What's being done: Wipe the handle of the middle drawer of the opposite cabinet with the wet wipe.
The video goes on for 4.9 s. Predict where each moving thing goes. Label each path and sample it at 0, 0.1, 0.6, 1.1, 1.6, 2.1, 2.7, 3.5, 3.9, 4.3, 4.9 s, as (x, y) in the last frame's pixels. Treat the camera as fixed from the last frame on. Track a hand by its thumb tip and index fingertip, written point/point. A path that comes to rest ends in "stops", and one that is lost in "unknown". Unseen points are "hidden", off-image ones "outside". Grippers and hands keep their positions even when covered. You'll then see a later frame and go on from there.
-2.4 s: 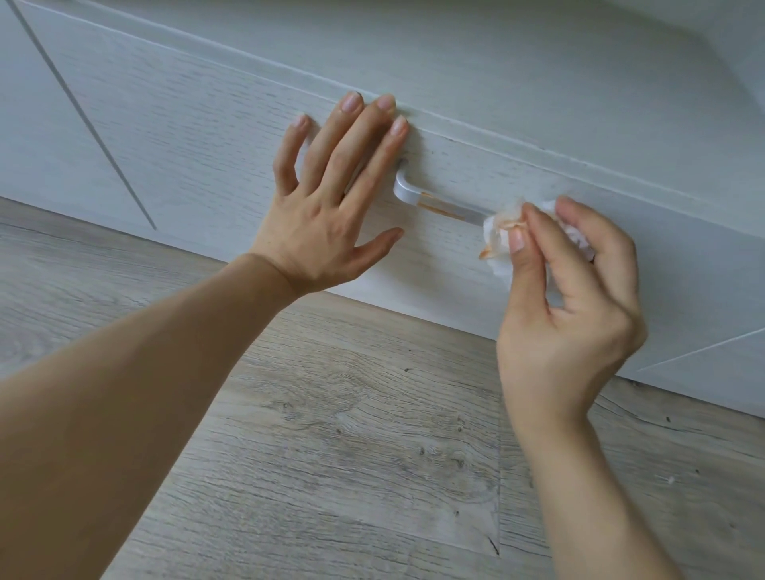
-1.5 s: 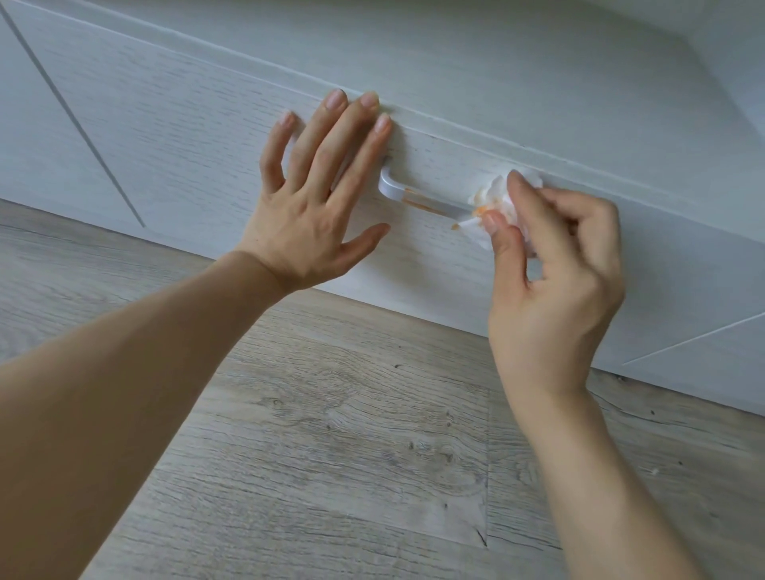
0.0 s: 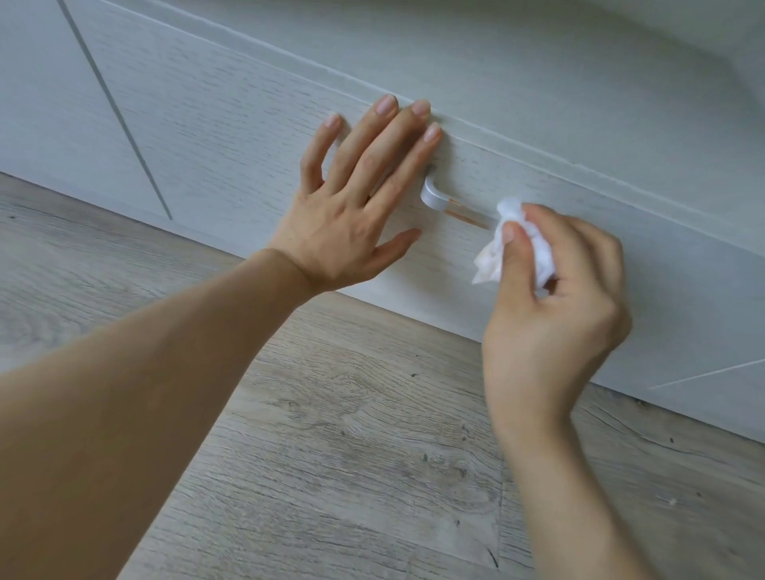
crumpled white wet wipe: (514, 244) (501, 243) (486, 243) (464, 250) (467, 254) (460, 243) (437, 231) (419, 231) (572, 260) (547, 253) (413, 218)
left hand: (419, 207)/(414, 111) (419, 207)/(415, 111) (422, 206)/(416, 111) (414, 208)/(416, 110) (403, 211)/(407, 114) (403, 204)/(388, 103) (395, 203)/(368, 88) (396, 205)/(369, 91) (388, 204)/(365, 88) (386, 206)/(363, 92) (377, 193)/(367, 90)
right hand: (525, 223)/(526, 207) (519, 232)/(522, 213) (491, 233)/(494, 229) (482, 229)/(499, 219) (485, 234)/(502, 232) (488, 223)/(503, 225) (448, 200)/(451, 203) (446, 202)/(457, 213) (593, 240)/(610, 241) (576, 224)/(590, 213) (415, 198)/(420, 191)

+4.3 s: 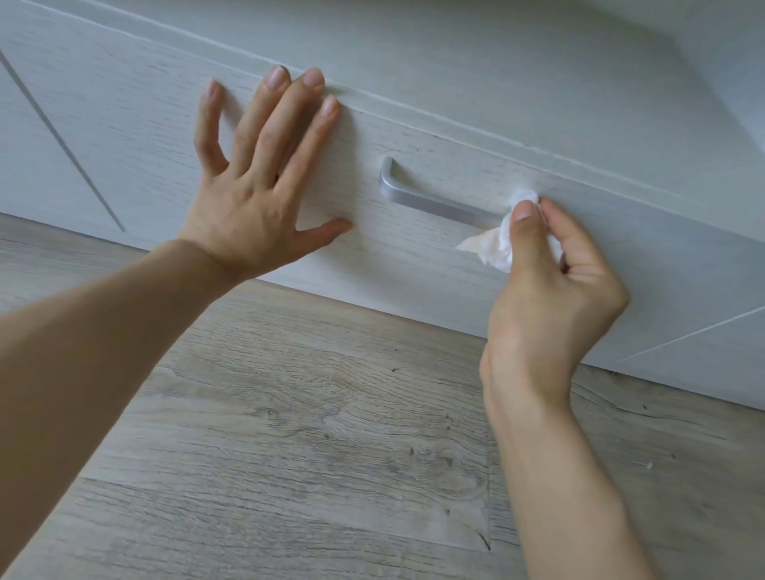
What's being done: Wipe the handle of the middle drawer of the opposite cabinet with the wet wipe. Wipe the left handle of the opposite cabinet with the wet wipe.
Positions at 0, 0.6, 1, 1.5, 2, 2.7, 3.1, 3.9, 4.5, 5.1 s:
crumpled white wet wipe: (509, 238) (373, 213) (501, 264) (507, 258) (517, 44) hidden hidden hidden hidden hidden
left hand: (348, 202)/(310, 84) (337, 190)/(313, 82) (322, 199)/(311, 84) (319, 228)/(319, 85) (300, 113)/outside unknown
right hand: (535, 207)/(546, 195) (373, 192)/(377, 184) (516, 232)/(530, 227) (528, 217)/(532, 205) outside unknown

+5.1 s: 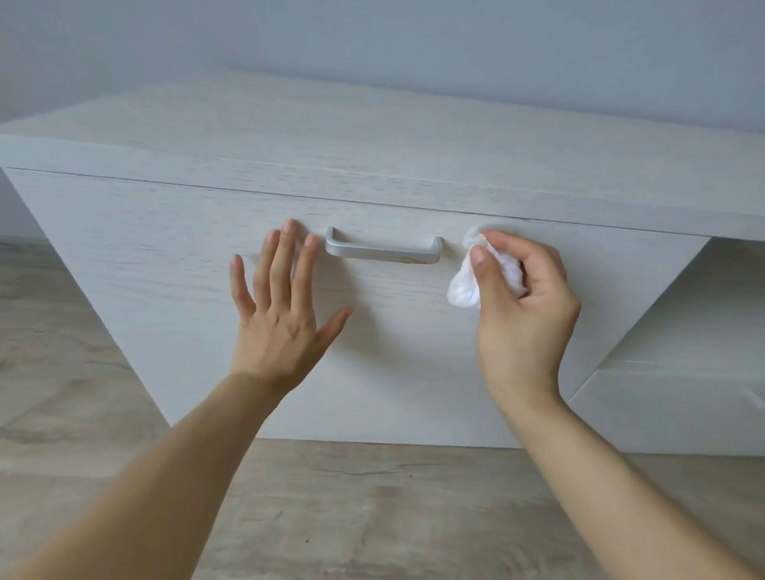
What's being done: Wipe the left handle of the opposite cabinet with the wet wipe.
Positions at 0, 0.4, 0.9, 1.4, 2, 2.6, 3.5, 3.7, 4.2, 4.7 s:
crumpled white wet wipe: (483, 273) (459, 255) (476, 261) (451, 279) (436, 277) (435, 270) (463, 275) (424, 260) (393, 268) (412, 268)
left hand: (345, 301)/(305, 235) (355, 278)/(298, 217) (363, 276)/(296, 210) (369, 270)/(295, 211) stops
right hand: (480, 252)/(486, 238) (467, 236)/(468, 232) (466, 249)/(476, 241) (444, 260)/(440, 260) (433, 271)/(445, 245) (436, 248)/(441, 234) (460, 264)/(460, 241) (420, 251)/(426, 231) (403, 261)/(405, 237) (413, 266)/(414, 236)

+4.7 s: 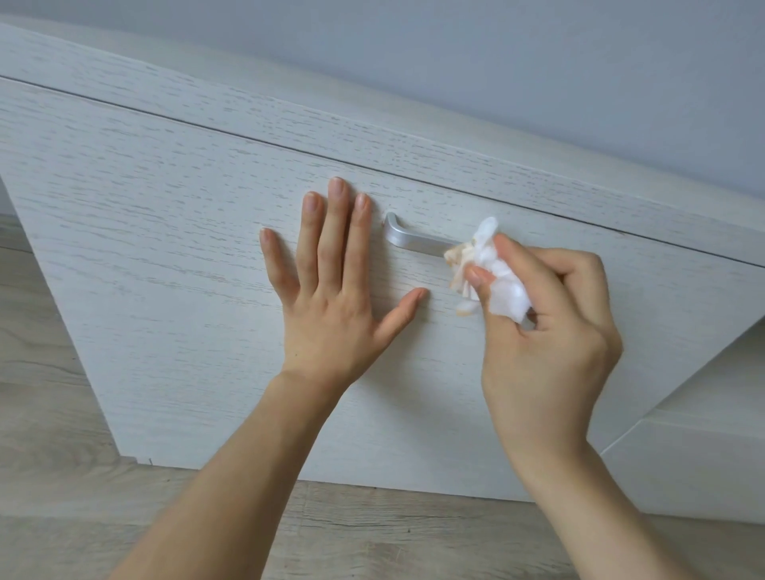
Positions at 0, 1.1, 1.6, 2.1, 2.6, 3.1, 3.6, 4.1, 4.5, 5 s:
crumpled white wet wipe: (490, 273) (477, 250) (448, 252) (468, 252) (432, 251) (414, 244) (379, 232) (414, 238) (457, 239) (506, 261)
left hand: (418, 271)/(346, 192) (407, 271)/(348, 189) (407, 273)/(351, 189) (407, 271)/(351, 191) (405, 270)/(352, 191) (383, 272)/(336, 197) (376, 271)/(317, 196) (375, 273)/(315, 197) (376, 273)/(316, 197) (388, 271)/(316, 196)
right hand: (489, 271)/(500, 233) (500, 244)/(507, 215) (455, 251)/(471, 224) (467, 248)/(475, 231) (445, 253)/(453, 229) (427, 249)/(436, 224) (381, 233)/(383, 211) (394, 226)/(405, 226) (443, 225)/(456, 219) (497, 249)/(502, 243)

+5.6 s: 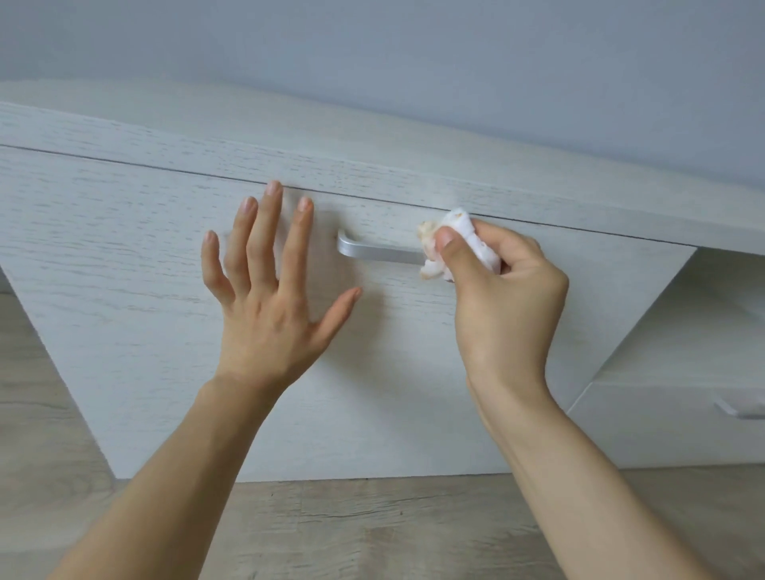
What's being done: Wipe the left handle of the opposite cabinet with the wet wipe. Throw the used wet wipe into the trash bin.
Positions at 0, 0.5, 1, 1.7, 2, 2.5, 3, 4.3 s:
crumpled white wet wipe: (457, 246) outside hidden hidden hidden hidden outside outside
left hand: (354, 273)/(294, 197) outside unknown
right hand: (444, 229)/(446, 224) outside unknown

